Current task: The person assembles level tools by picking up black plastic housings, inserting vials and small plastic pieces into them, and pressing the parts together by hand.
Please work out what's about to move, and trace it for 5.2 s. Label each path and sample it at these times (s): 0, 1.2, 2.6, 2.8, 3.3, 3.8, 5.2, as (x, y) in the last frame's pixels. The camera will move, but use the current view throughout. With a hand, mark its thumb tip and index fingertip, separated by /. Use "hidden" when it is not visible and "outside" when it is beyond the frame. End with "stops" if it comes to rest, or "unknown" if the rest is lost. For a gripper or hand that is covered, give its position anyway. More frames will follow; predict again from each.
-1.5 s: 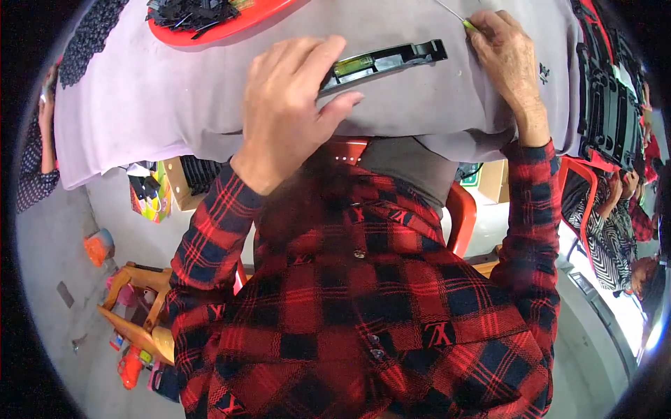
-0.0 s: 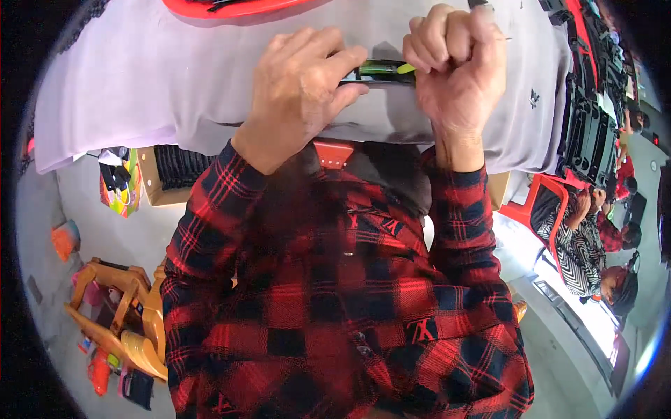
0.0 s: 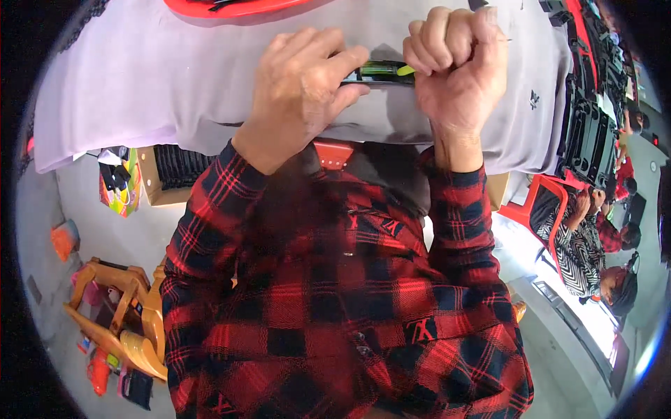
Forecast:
small yellow-handled screwdriver: (451, 56) (450, 57) (446, 54) (434, 55) (438, 51) (437, 47) (535, 71)
left hand: (355, 92)/(361, 60) (363, 88)/(367, 53) (363, 86)/(366, 51) (362, 88)/(366, 53) (361, 84)/(363, 50) (370, 76)/(369, 47) (365, 78)/(367, 46)
right hand: (496, 19)/(460, 59) (510, 12)/(458, 17) outside/(460, 47) (492, 4)/(446, 56) outside/(438, 47) outside/(445, 40) (564, 25)/(536, 53)

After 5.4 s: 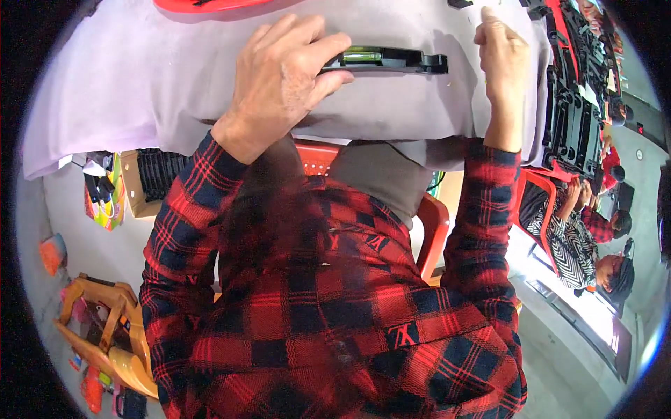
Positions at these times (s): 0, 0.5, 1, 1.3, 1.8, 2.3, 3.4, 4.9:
black plastic level housing with green vial: (361, 59) (360, 66) (366, 65) (368, 63) (354, 65) (352, 66) (354, 74) (352, 75)
small yellow-handled screwdriver: (504, 56) (482, 55) (460, 55) stops
left hand: (335, 81)/(337, 48) (340, 84)/(343, 55) (324, 58)/outside (304, 31)/(327, 9) (319, 46)/(336, 37) (317, 46)/(336, 40) (312, 109)/(339, 16) (301, 31)/(328, 39)
right hand: (486, 12)/(480, 45) (434, 34)/(434, 32) (412, 72)/(407, 70) (411, 75)/(408, 70) (379, 72)/(380, 68) (380, 73)/(372, 68) (377, 104)/(389, 70) (377, 91)/(379, 77)

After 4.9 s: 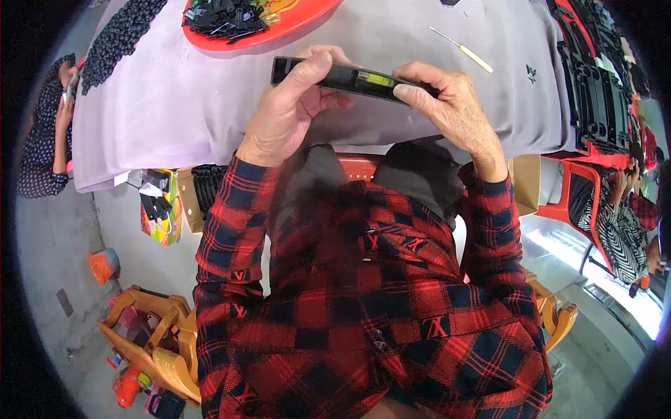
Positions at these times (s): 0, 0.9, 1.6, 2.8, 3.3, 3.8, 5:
black plastic level housing with green vial: (369, 83) (366, 94) (355, 85) hidden (337, 62) (325, 62) (351, 70)
left hand: (315, 53)/(342, 57) (361, 73)/(373, 78) (342, 63)/(360, 68) (328, 32)/(348, 37) (325, 35)/(319, 37) (309, 39)/(295, 47) (301, 41)/(298, 45)
right hand: (394, 94)/(396, 83) (341, 116)/(375, 83) (338, 102)/(361, 70) (334, 85)/(334, 47) (325, 79)/(324, 41) (313, 79)/(325, 54) (381, 96)/(382, 64)

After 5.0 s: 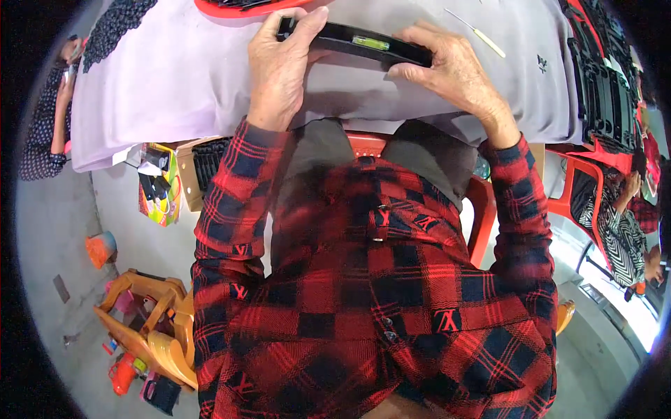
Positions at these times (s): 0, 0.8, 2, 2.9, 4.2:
black plastic level housing with green vial: (367, 45) (371, 48) (368, 48) (374, 49) (386, 47)
small yellow-handled screwdriver: (476, 31) (473, 25) (475, 29) (475, 24) (431, 12)
left hand: (319, 12)/(315, 17) (360, 58)/(349, 26) (362, 64)/(373, 47) (361, 67)/(350, 43) (378, 67)/(365, 39)
right hand: (396, 73)/(398, 42) (453, 20)/(451, 13) (406, 73)/(394, 47) (475, 26)/(470, 20) outside/(436, 9)

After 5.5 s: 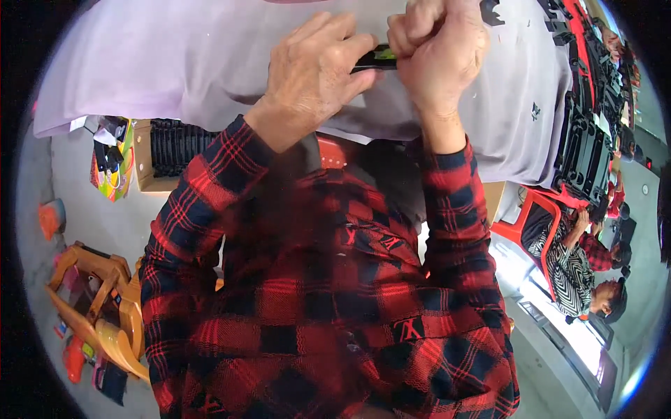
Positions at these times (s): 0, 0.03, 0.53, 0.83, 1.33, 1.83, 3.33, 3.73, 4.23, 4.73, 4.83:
small yellow-handled screwdriver: (432, 42) (432, 42) (440, 37) (477, 39) (467, 37) (449, 41) (489, 25) stops
small flat black plastic insert: hidden hidden hidden hidden hidden hidden hidden outside (423, 71) (414, 100) (412, 99)
left hand: (369, 75)/(369, 47) (368, 74)/(370, 45) (368, 74)/(369, 45) (374, 75)/(375, 45) (373, 74)/(373, 43) (373, 73)/(372, 43) (374, 83)/(369, 58) (377, 82)/(373, 53) (389, 84)/(384, 36) (396, 102)/(384, 92) (394, 100)/(383, 92)
right hand: outside/(434, 31) outside/(433, 33) outside/(450, 28) (549, 17)/(498, 47) (516, 6)/(478, 35) outside/(461, 32) outside outside (433, 78)/(427, 70) (417, 100)/(421, 100) (411, 101)/(416, 104)

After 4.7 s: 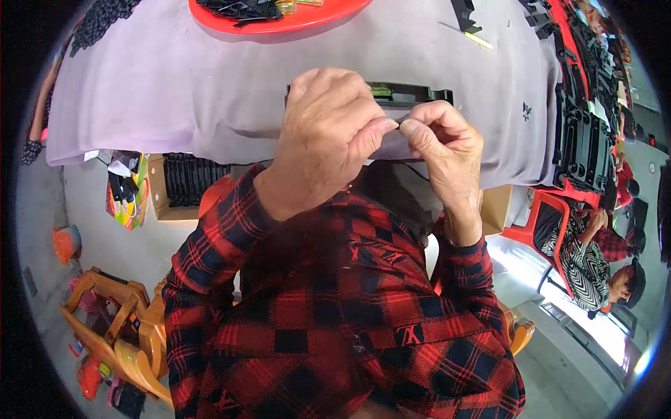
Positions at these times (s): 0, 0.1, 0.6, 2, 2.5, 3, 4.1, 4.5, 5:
small flat black plastic insert: (399, 122) (398, 121) (393, 113) (379, 91) (381, 92) (378, 91) (382, 89) stops
left hand: (383, 126)/(371, 118) (381, 125)/(370, 118) (375, 114)/(369, 108) (355, 112)/(355, 85) (358, 114)/(356, 83) (353, 114)/(356, 81) (348, 110)/(359, 96) (347, 111)/(363, 95) (344, 111)/(362, 91)
right hand: (403, 121)/(407, 120) (399, 123)/(403, 125) (397, 114)/(398, 116) (400, 81)/(403, 91) (402, 80)/(403, 91) (401, 81)/(405, 90) (401, 91)/(403, 87) (385, 105)/(397, 86) (385, 109)/(399, 80)

